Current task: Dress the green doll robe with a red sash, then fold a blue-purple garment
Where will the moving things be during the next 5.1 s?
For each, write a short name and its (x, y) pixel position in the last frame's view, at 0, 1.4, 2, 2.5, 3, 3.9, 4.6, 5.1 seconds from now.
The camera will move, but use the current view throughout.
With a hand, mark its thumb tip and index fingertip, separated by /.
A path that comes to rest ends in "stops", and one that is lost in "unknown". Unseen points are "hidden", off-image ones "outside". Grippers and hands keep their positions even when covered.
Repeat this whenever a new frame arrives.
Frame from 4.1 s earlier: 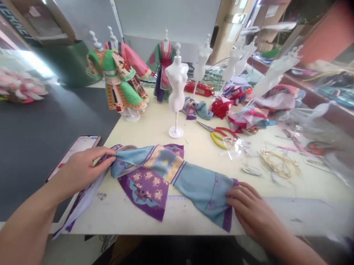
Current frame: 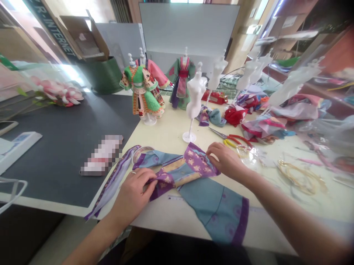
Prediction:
blue-purple doll garment: (179, 170) (177, 155) (178, 155) (176, 164) (182, 193) (186, 188) (191, 196) (187, 178)
left hand: (155, 180)/(157, 181) (137, 148)/(141, 145) (140, 152)/(141, 157) (147, 155)/(146, 163) (165, 185)/(171, 184) (160, 171)/(163, 169) (182, 162)/(183, 163) (173, 142)/(179, 131)
right hand: (208, 155)/(206, 157) (207, 148)/(204, 146) (209, 145)/(205, 140) (196, 215)/(197, 223) unknown

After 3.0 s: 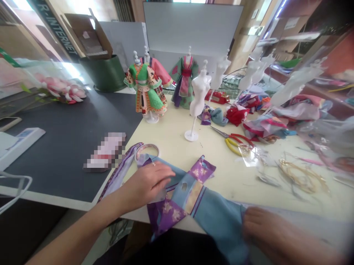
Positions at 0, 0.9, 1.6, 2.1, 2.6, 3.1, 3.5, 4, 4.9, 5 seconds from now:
blue-purple doll garment: (184, 190) (189, 185) (193, 193) (189, 176) stops
roll of white tape: (147, 153) (147, 153) (147, 153) (147, 153) (149, 153) (154, 135) stops
left hand: (169, 180)/(175, 180) (163, 168)/(166, 166) (185, 159)/(185, 160) (176, 139)/(182, 129) (143, 156)/(143, 152) (152, 143)/(155, 143) (148, 183)/(154, 176) (176, 206)/(189, 192) (203, 208)/(216, 191) (209, 207)/(220, 192)

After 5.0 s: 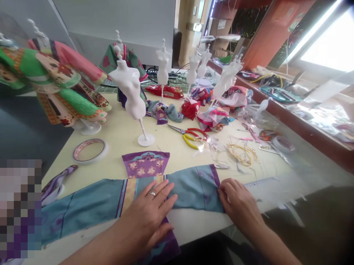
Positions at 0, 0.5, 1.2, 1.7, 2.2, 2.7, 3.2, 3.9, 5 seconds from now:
small metal snips: (222, 166) (222, 166) (222, 166) (223, 143) (238, 130) stops
left hand: (169, 220)/(179, 198) (190, 188)/(190, 173) (183, 187)/(189, 177) (183, 187)/(189, 180) stops
right hand: (221, 188)/(220, 192) (195, 206)/(187, 206) (192, 174)/(191, 177) (225, 140)/(224, 142) (242, 129)/(244, 129) (247, 123)/(250, 122) (209, 175)/(205, 178) (210, 178)/(204, 180) (207, 178)/(205, 180)

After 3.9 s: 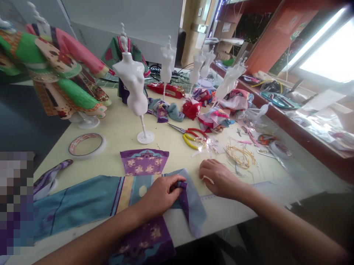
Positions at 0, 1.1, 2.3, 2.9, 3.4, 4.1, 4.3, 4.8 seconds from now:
right hand: (208, 179)/(203, 181) (205, 179)/(204, 181) (203, 176)/(204, 180) (202, 174)/(204, 178) (203, 174)/(204, 179) (214, 174)/(213, 178) (217, 171)/(218, 175) (207, 177)/(206, 180)

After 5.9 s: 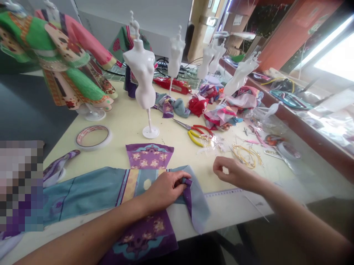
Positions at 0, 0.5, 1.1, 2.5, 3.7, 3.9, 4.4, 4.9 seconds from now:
blue-purple doll garment: (147, 185) (147, 185) (149, 185) (149, 185) (144, 202) (154, 198) (152, 199) (147, 201)
thin white strip: (216, 169) (227, 163) (249, 180) (187, 180) (81, 165) (97, 180) (119, 168) (149, 153)
left hand: (184, 185)/(193, 179) (183, 186)/(193, 179) (221, 176)/(211, 159) (184, 181)/(189, 181) (73, 151)/(76, 155) (91, 166)/(93, 168) (125, 155)/(126, 156) (150, 154)/(148, 157)
right hand: (218, 171)/(219, 174) (236, 160)/(239, 166) (267, 173)/(268, 176) (194, 177)/(195, 181) (207, 179)/(208, 183) (216, 172)/(214, 171) (170, 164)/(167, 162) (155, 154)/(152, 154)

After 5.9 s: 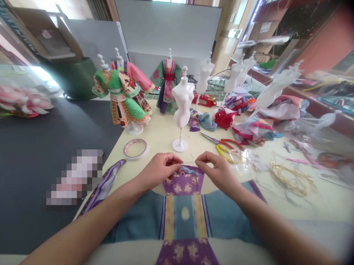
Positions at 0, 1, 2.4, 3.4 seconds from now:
left hand: (183, 166)/(183, 165) (180, 164)/(182, 167) (177, 164)/(181, 164) (174, 164)/(180, 160)

